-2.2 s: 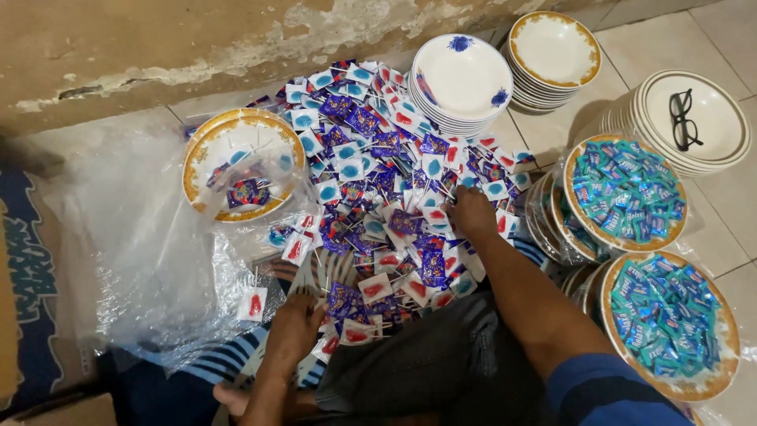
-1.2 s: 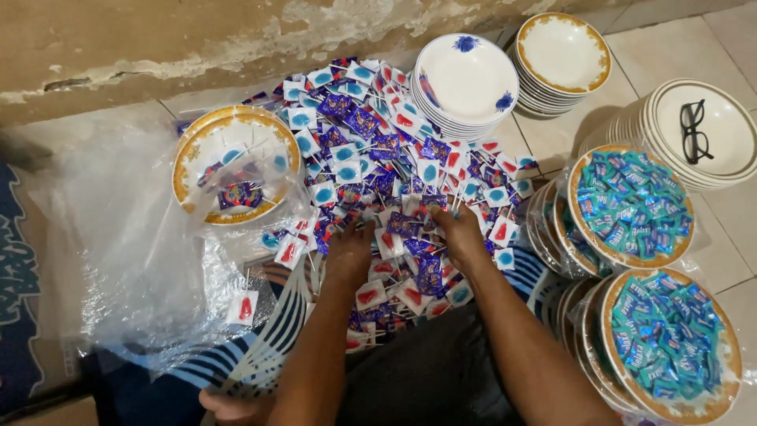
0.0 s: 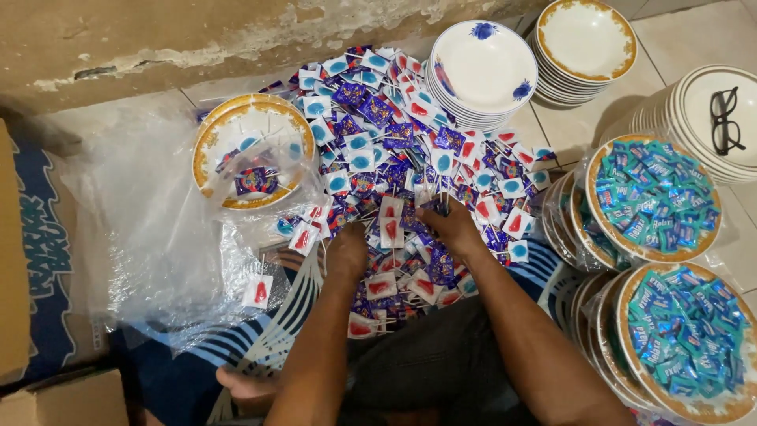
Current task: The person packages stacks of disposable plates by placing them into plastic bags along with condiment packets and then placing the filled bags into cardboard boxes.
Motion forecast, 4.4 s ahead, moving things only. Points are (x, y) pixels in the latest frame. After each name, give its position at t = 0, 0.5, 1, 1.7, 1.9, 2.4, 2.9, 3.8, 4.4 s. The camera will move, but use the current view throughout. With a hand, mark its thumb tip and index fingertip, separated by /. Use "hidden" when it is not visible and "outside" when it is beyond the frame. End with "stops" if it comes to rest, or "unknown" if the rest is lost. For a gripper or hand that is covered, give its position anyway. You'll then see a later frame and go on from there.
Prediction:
bunch of purple wrapped lollipops: (433, 204) (426, 213) (431, 237) (334, 287) (286, 251) (267, 267) (285, 271) (252, 187) (252, 187)
small bunch of purple wrapped lollipops: hidden (333, 260) (348, 285) (254, 308) (240, 297) (233, 300) (284, 272) hidden hidden
left hand: (358, 243)/(363, 233) (343, 274)/(343, 277) (352, 297)/(351, 291) (248, 314)/(243, 307) (239, 306)/(233, 300) (249, 294)/(245, 285) (259, 257)/(269, 245) (247, 287)/(268, 287) (281, 298)/(283, 297)
right hand: (419, 214)/(427, 212) (408, 219)/(419, 214) (455, 204)/(419, 212) (335, 277)/(336, 261) (278, 241)/(291, 227) (259, 224)/(269, 222) (289, 264)/(299, 271) (341, 244)/(337, 245) (428, 243)/(415, 219)

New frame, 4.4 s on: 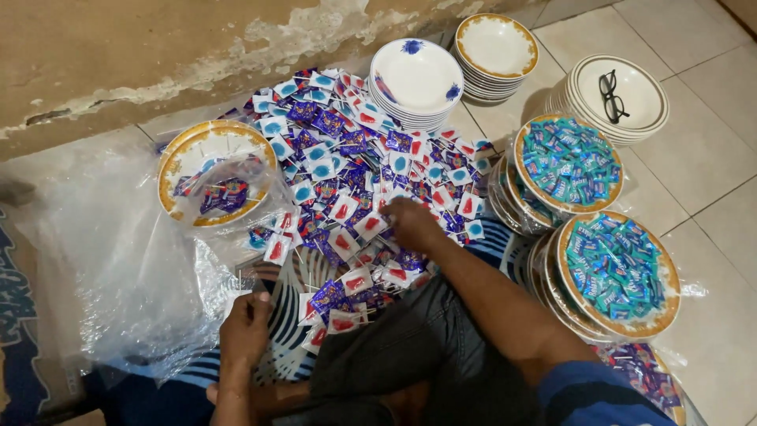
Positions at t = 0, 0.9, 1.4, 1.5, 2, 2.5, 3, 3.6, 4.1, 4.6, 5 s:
bunch of purple and blue lollipops: hidden hidden (420, 192) (423, 183) (419, 188) (403, 210) (396, 216) (398, 218) (411, 185) (393, 177) (395, 170)
left hand: (264, 295)/(266, 298) (274, 296)/(273, 297) (280, 294)/(277, 295) (282, 294)/(278, 295) (286, 298)/(279, 296) (291, 299)/(284, 298) (292, 301)/(285, 300) (297, 302)/(289, 304) (310, 234)/(299, 231) (310, 223)/(307, 205) (330, 188)/(325, 186)
right hand: (394, 229)/(378, 210) (405, 212)/(398, 208) (420, 193)/(421, 196) (428, 181)/(428, 184) (421, 195)/(420, 182) (399, 220)/(399, 210) (405, 219)/(403, 210) (403, 229)/(408, 219) (413, 189)/(417, 188) (381, 183)/(388, 179) (389, 173)/(396, 172)

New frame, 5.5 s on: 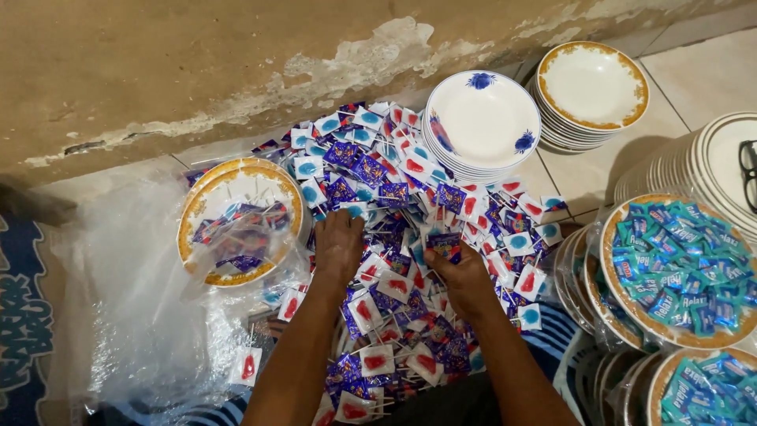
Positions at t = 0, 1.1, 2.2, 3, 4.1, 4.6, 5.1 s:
bunch of purple and blue lollipops: (442, 243) (377, 292) (233, 265) stops
bunch of purple and white lollipops: (345, 215) (285, 347) hidden hidden hidden hidden hidden
handful of wrapped lollipops: hidden hidden hidden hidden hidden (283, 319) (323, 382)
left hand: (354, 233)/(359, 228) (289, 352)/(278, 330) (214, 342)/(227, 323) (320, 306)/(308, 276) (271, 327)/(272, 302) (282, 322)/(280, 312) (317, 392)/(320, 379)
right hand: (423, 250)/(433, 248) (376, 305)/(378, 310) (257, 300)/(255, 271) (409, 343)/(404, 334) (392, 347)/(386, 339) (389, 342)/(381, 336) (351, 379)/(359, 371)

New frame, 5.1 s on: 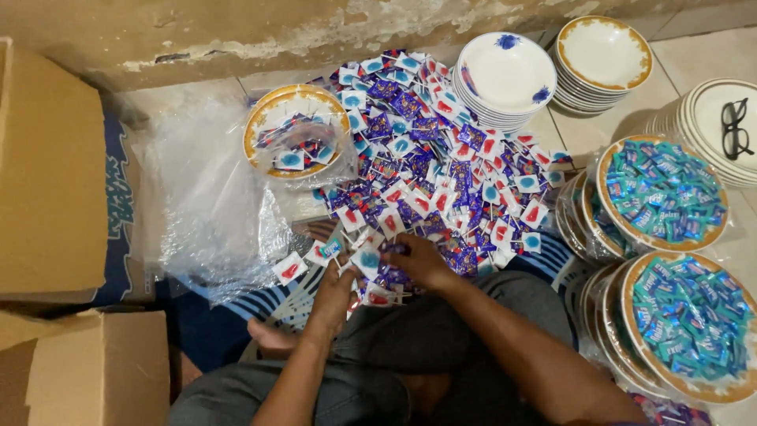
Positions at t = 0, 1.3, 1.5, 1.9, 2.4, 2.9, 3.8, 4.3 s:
handful of wrapped lollipops: (358, 259) (356, 272) (348, 275) (353, 273) (350, 273) (350, 268) (350, 274) (339, 271)
few purple wrapped lollipops: hidden hidden hidden hidden hidden hidden (425, 230) (382, 254)
left hand: (354, 264)/(355, 258) (366, 281)/(353, 261) (355, 278)/(342, 266) (357, 273)/(346, 265) (354, 274)/(343, 261) (355, 272)/(347, 262) (354, 276)/(350, 268) (355, 271)/(340, 263)
right hand: (382, 256)/(387, 255) (377, 262)/(377, 261) (434, 219)/(429, 220) (540, 247)/(538, 246) (489, 192)/(499, 187) (518, 176)/(517, 176) (417, 238)/(418, 234) (374, 262)/(374, 252)

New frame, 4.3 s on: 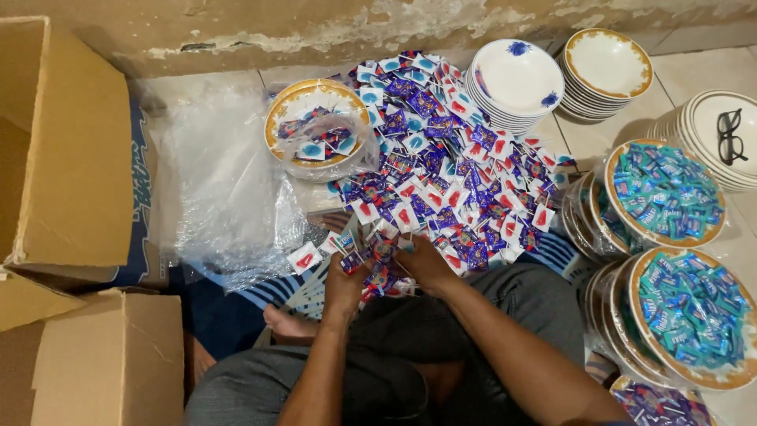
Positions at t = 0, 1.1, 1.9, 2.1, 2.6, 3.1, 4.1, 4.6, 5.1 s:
handful of wrapped lollipops: (356, 259) (361, 263) (337, 253) (332, 252) (337, 249) (339, 193) (319, 141) stops
few purple wrapped lollipops: (400, 244) (377, 262) (363, 227) (374, 223) (326, 154) (324, 142) hidden hidden hidden
left hand: (372, 259)/(357, 252) (361, 254)/(354, 254) (335, 250)/(320, 255) (334, 248)/(314, 255) (345, 248)/(326, 245) (340, 188)/(325, 187) (341, 155)/(330, 147) (351, 180)/(344, 170) (362, 242)/(360, 238)
right hand: (391, 251)/(390, 243) (377, 271)/(373, 250) (366, 235)/(369, 234) (372, 234)/(378, 230) (324, 146)/(334, 150) (414, 217)/(404, 214) (398, 237)/(386, 227) (418, 199)/(416, 197) (448, 162)/(447, 155)

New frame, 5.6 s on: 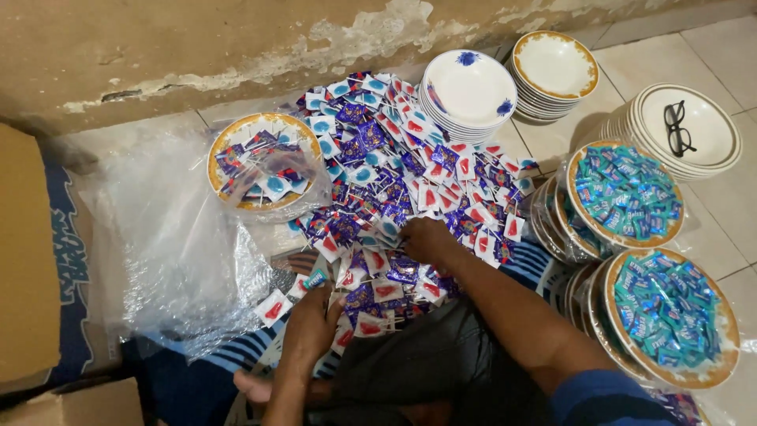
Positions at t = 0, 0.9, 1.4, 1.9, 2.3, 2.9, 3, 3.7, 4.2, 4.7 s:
bundle of purple lollipop packets: (392, 233) (343, 274) (336, 282) (313, 289) (312, 286) (334, 289) (334, 289) (308, 287) (305, 291) (298, 290)
purple and white lollipop packets: hidden hidden hidden hidden hidden hidden hidden (365, 244) (421, 240) (429, 216)
left hand: (343, 297)/(330, 282) (345, 282)/(342, 284) (335, 283)/(330, 281) (303, 286)/(304, 280) (304, 284)/(306, 278) (363, 305)/(342, 285) (348, 298)/(335, 291) (317, 286)/(309, 286) (313, 289)/(306, 288) (307, 285)/(292, 285)
right hand: (407, 243)/(399, 237) (348, 273)/(355, 276) (345, 290)/(351, 290) (390, 256)/(389, 249) (370, 264)/(369, 260) (349, 288)/(353, 278) (345, 285)/(349, 276) (367, 248)/(367, 240) (425, 253)/(425, 239) (428, 219)/(430, 211)

